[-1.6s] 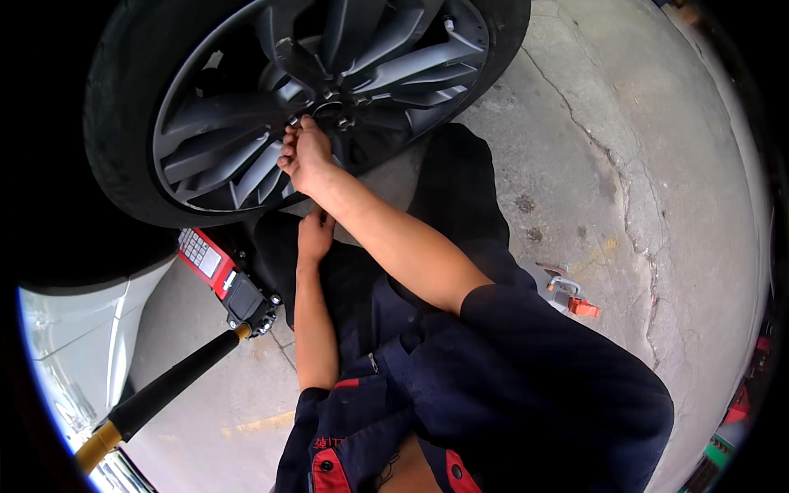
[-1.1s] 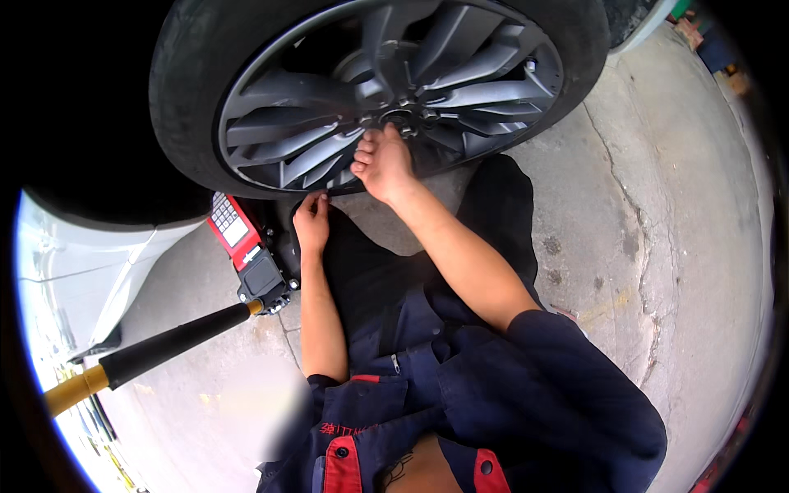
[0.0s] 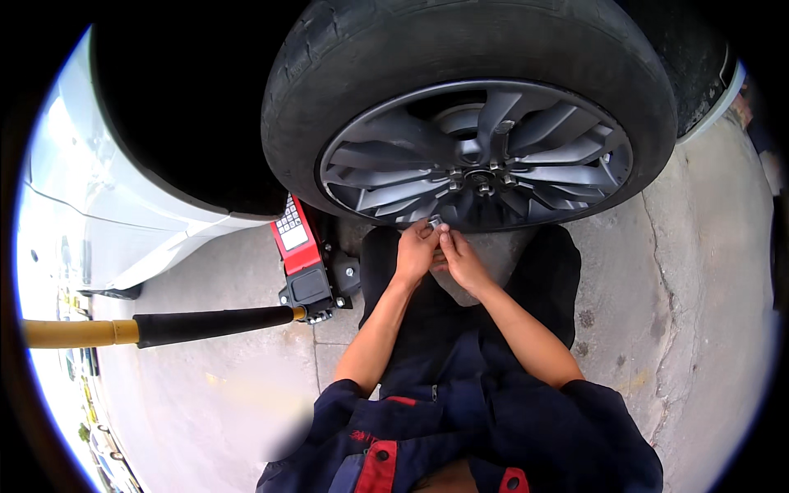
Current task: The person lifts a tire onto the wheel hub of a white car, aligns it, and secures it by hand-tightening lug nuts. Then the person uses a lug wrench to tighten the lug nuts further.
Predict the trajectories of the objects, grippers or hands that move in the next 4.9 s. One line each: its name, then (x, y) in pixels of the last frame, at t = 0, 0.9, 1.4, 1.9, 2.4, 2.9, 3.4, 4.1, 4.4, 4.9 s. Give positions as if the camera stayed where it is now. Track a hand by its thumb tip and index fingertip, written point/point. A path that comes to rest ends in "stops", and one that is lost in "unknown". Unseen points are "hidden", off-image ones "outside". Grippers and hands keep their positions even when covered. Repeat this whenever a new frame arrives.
chrome lug socket with stepped end: (434, 223) (481, 197) stops
left hand: (444, 226)/(445, 227) (470, 269)/(469, 264) (465, 269)/(464, 263) (467, 270)/(466, 266) (462, 255)/(460, 251) outside outside outside stops
right hand: (440, 236)/(436, 242) (479, 198)/(476, 204) (478, 197)/(479, 204) (486, 197)/(475, 205) (492, 196)/(473, 203) (489, 195)/(474, 204) (479, 196)/(471, 206) (482, 196)/(470, 204) stops

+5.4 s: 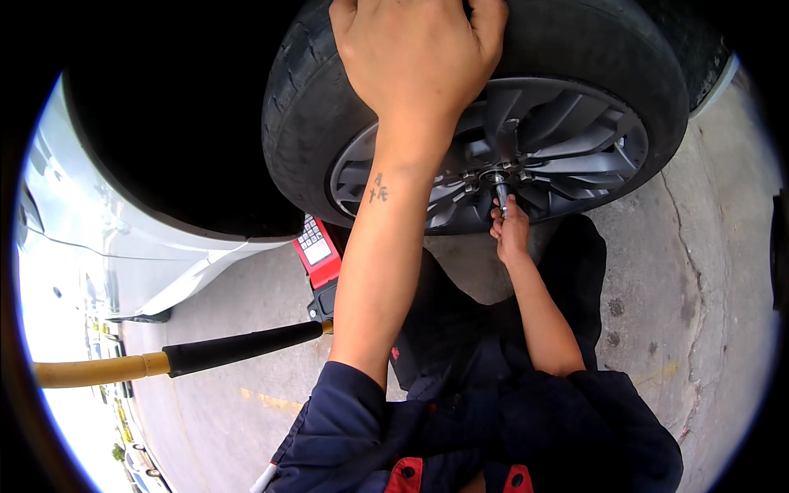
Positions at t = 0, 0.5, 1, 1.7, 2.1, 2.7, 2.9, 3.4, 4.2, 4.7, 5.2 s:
chrome lug socket with stepped end: (503, 196) (505, 199) (505, 195) (503, 196) (502, 190) (480, 208) (470, 188) stops
right hand: (506, 198)/(498, 202) (513, 196)/(493, 202) (511, 192)/(502, 198) (505, 192)/(499, 198) (502, 190)/(499, 202) (491, 199)/(477, 216) (476, 184)/(464, 200) (476, 177)/(470, 188) (483, 185)/(463, 191) (475, 183)/(461, 192) (476, 182)/(469, 189)

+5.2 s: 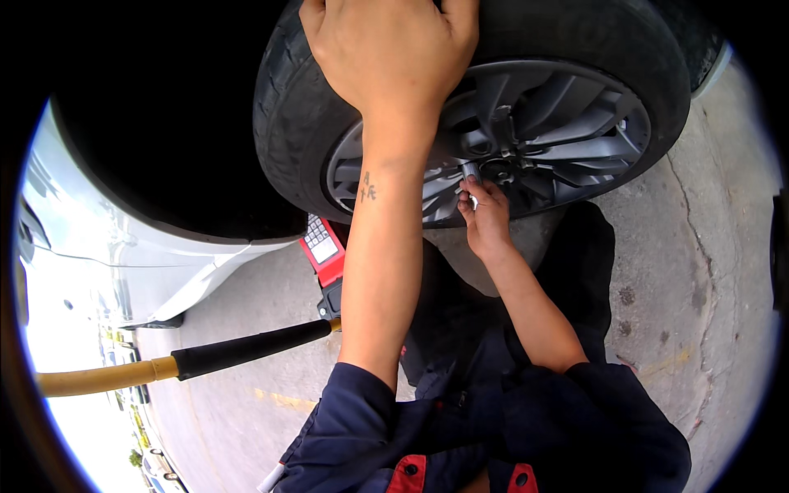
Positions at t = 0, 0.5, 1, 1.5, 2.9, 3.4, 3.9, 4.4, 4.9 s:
chrome lug socket with stepped end: (471, 179) (471, 180) (471, 178) (470, 176) (486, 184) (486, 184) hidden hidden hidden
left hand: outside outside outside outside outside (353, 14)/outside (473, 118)/(441, 88) (770, 211)/(750, 193) unknown
right hand: (476, 174)/(470, 180) (473, 174)/(471, 174) (479, 173)/(475, 179) (468, 173)/(469, 181) (626, 397)/(631, 393) (611, 404)/(612, 400) unknown

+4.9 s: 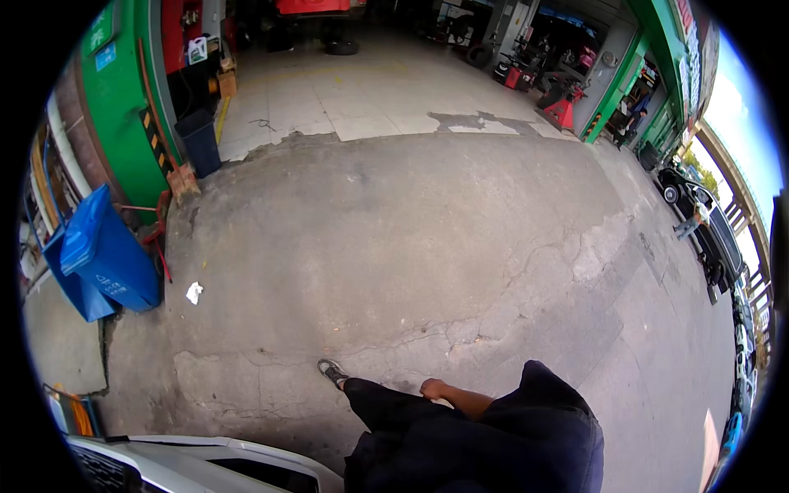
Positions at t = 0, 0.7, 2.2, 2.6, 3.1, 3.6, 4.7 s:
left hand: (376, 416)/(369, 414) (236, 377)/(240, 382) (106, 435)/(111, 433) (103, 447)/(106, 444) (97, 442)/(101, 440) unknown
right hand: (430, 397)/(431, 396) (282, 269)/(284, 274) (82, 329)/(85, 331) (81, 350)/(85, 351) unknown

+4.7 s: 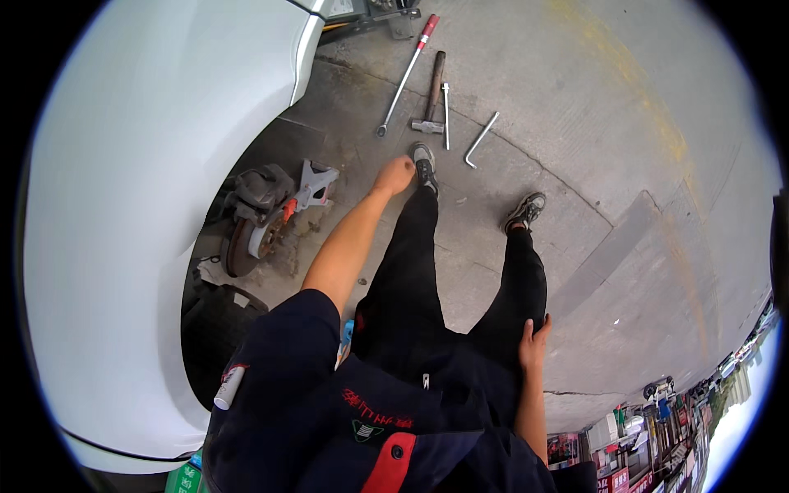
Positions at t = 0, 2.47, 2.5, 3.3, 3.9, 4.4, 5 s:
L-shaped lug wrench: (480, 139) (383, 176) (370, 193) (328, 290) (277, 343) (253, 338) (219, 323)
steel extension bar: (446, 121) (361, 407) (353, 413) (311, 433) (298, 438) (225, 419) (193, 393)
short chrome socket: (445, 88) (328, 387) (322, 395) (293, 429) (285, 439) (217, 431) (187, 402)
left hand: (413, 166)/(411, 165) (399, 421)/(403, 415) (388, 425)/(394, 418) (381, 368)/(398, 361) (286, 441)/(288, 437) (218, 436)/(215, 428) (186, 406)/(185, 400)
right hand: (530, 319)/(545, 312) (404, 327)/(394, 321) (394, 343)/(389, 338) (303, 400)/(306, 393) (254, 414)/(259, 412) (227, 415)/(231, 413) (194, 391)/(196, 388)

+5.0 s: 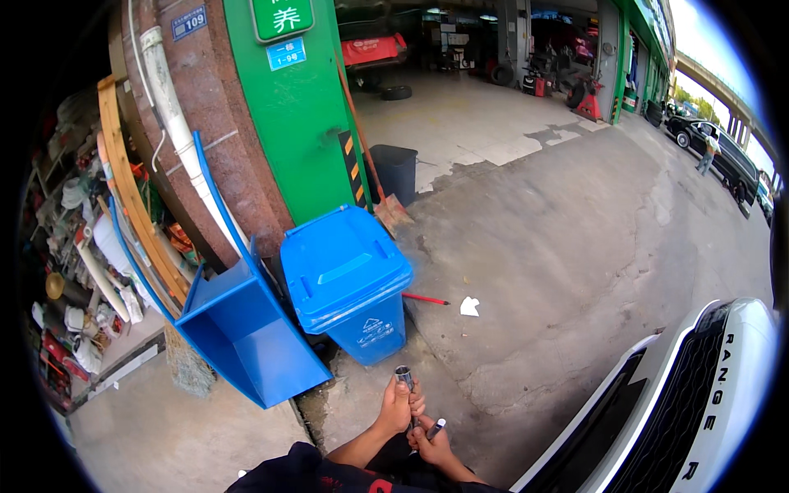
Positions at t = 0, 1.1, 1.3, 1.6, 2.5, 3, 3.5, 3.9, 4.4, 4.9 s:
L-shaped lug wrench: (434, 431) (639, 271) (666, 251) (693, 264) (672, 345) (693, 365) (702, 338) (676, 351) (668, 351) (659, 350)
steel extension bar: (409, 417) (642, 288) (668, 266) (690, 273) (695, 336) (694, 361) (704, 342) hidden hidden hidden
short chrome socket: (403, 376) (594, 232) (560, 243) (614, 257) (712, 287) (737, 342) (728, 367) (730, 387) (732, 380) (712, 408)
left hand: (401, 381)/(413, 382) (594, 233)/(592, 237) (563, 245)/(561, 250) (565, 232)/(562, 236) (712, 285)/(710, 286) (737, 339)/(738, 345) (729, 363)/(728, 369) (728, 384)/(727, 392) (729, 377)/(728, 385) (712, 406)/(712, 410)
right hand: (413, 429)/(408, 419) (640, 277)/(634, 280) (664, 254)/(663, 259) (689, 264)/(688, 271) (670, 340)/(665, 344) (695, 361)/(688, 356) (705, 337)/(705, 331) (680, 349)/(678, 346) (643, 367)/(638, 366) (634, 366)/(630, 366)

